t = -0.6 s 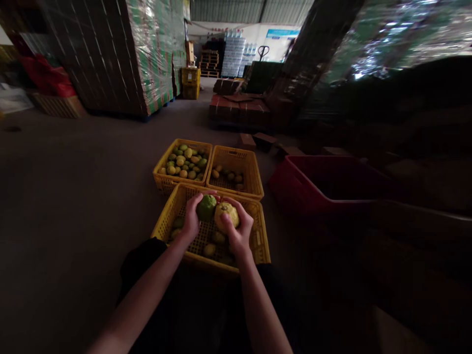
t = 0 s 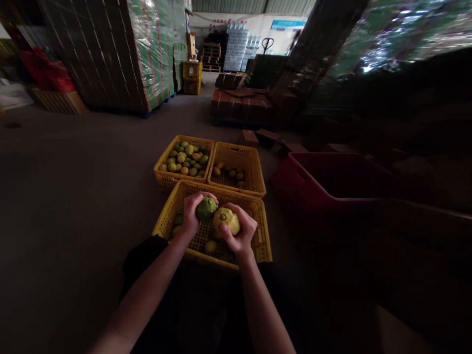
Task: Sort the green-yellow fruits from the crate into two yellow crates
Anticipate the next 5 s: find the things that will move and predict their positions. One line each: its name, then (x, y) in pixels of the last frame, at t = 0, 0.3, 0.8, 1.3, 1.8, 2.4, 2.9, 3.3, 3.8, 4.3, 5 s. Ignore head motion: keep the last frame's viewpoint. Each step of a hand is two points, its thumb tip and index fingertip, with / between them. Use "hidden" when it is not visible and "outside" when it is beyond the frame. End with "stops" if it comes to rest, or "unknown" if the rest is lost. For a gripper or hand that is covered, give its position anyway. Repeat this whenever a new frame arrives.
bumpy green citrus fruit: (206, 208) (206, 210) (202, 201) (209, 202) (211, 212) (214, 220) (213, 222) (210, 214) (207, 205) (211, 211) (209, 218)
large bumpy yellow citrus fruit: (226, 222) (226, 225) (227, 215) (256, 215) (242, 220) (236, 226) (238, 229) (239, 222) (241, 219) (237, 218) (246, 236)
left hand: (201, 195)/(205, 196) (200, 197)/(204, 197) (196, 185)/(206, 188) (200, 187)/(213, 191) (204, 192)/(216, 197) (210, 203)/(220, 212) (211, 204)/(221, 213) (202, 192)/(215, 202) (204, 191)/(209, 195) (205, 195)/(215, 196) (200, 200)/(213, 205)
right hand: (219, 223)/(222, 209) (218, 228)/(220, 212) (241, 204)/(228, 202) (264, 203)/(257, 200) (255, 205)/(242, 204) (238, 222)/(232, 212) (240, 226)/(233, 214) (246, 213)/(237, 209) (250, 204)/(246, 206) (250, 208)/(240, 206) (258, 216)/(250, 216)

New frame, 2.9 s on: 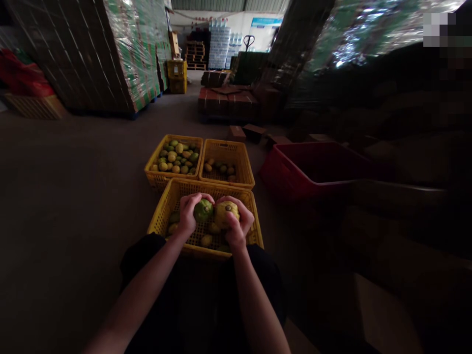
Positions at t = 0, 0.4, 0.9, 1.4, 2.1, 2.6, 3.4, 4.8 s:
bumpy green citrus fruit: (204, 211) (201, 205) (198, 198) (201, 202) (199, 209) (200, 208) (200, 204) (228, 206)
large bumpy yellow citrus fruit: (226, 214) (227, 210) (230, 207) (227, 207) (234, 221) (230, 221) (232, 207) (200, 197)
left hand: (200, 195)/(211, 203) (192, 185)/(205, 193) (194, 184)/(199, 188) (195, 188)/(204, 188) (190, 192)/(202, 195) (190, 190)/(203, 194) (192, 189)/(203, 189) (184, 183)/(201, 185)
right hand: (227, 211)/(221, 202) (233, 200)/(225, 198) (238, 193)/(235, 195) (238, 197)/(229, 196) (244, 202)/(236, 202) (241, 200)/(230, 202) (238, 192)/(234, 194) (231, 196)/(228, 189)

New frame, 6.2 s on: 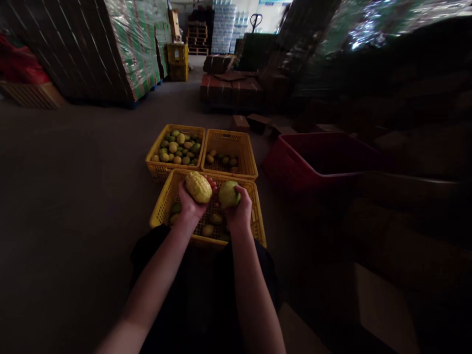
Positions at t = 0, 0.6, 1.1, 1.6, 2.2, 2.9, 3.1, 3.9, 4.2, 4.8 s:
bumpy green citrus fruit: (229, 194) (232, 195) (237, 184) (216, 173) (205, 181) (203, 185) (204, 187) (204, 188) (202, 198) (199, 197)
large bumpy yellow citrus fruit: (198, 187) (202, 185) (209, 189) (211, 193) (230, 187) (224, 193) (225, 194) (237, 196) (239, 199) (238, 217)
left hand: (186, 179)/(203, 173) (193, 172)/(205, 174) (201, 174)/(218, 175) (201, 175)/(212, 172) (192, 169)/(201, 167) (193, 171)/(202, 171) (193, 170)/(199, 170) (195, 177)/(208, 173) (200, 180)/(209, 192) (197, 179)/(209, 189)
right hand: (235, 185)/(232, 185) (238, 182)/(232, 185) (234, 181)/(243, 173) (197, 201)/(216, 175) (214, 195)/(238, 172) (215, 202)/(227, 178) (216, 206)/(229, 180) (249, 181)/(235, 183) (251, 186)/(236, 181) (255, 220)/(235, 199)

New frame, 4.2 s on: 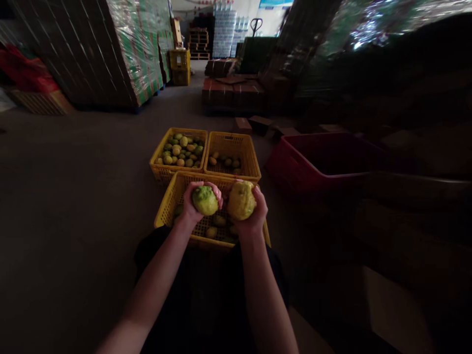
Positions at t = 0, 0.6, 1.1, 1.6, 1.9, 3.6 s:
bumpy green citrus fruit: (205, 200) (203, 198) (203, 181) (205, 185) (205, 196) (196, 193)
large bumpy yellow citrus fruit: (242, 200) (241, 217) (238, 189) (236, 190) (229, 193) (231, 195)
left hand: (203, 181)/(212, 194) (200, 181)/(212, 190) (192, 175)/(204, 169) (195, 175)/(204, 170) (196, 178)/(208, 187) (188, 183)/(199, 181)
right hand: (253, 187)/(238, 183) (257, 220)/(238, 199) (251, 185)/(241, 178) (235, 189)/(244, 177) (217, 204)/(232, 179) (237, 189)/(233, 187)

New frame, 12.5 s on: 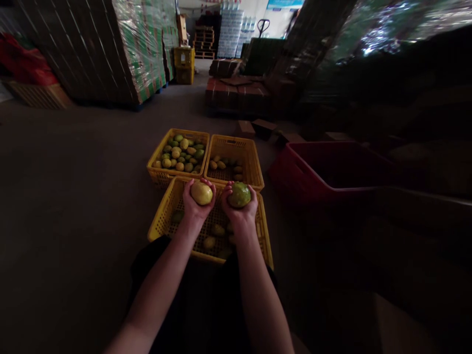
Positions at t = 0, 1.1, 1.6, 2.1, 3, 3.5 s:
blotchy green-yellow citrus fruit: (239, 195) (232, 198) (230, 198) (238, 200) (228, 193) (223, 197)
left hand: (194, 180)/(199, 180) (193, 185)/(200, 182) (195, 183)/(203, 181) (198, 172)/(206, 189) (187, 170)/(197, 179) (188, 176)/(200, 183)
right hand: (246, 184)/(236, 180) (234, 190)/(229, 184) (236, 186)/(229, 183) (244, 181)/(233, 180) (237, 183)/(225, 180) (231, 184)/(216, 187)

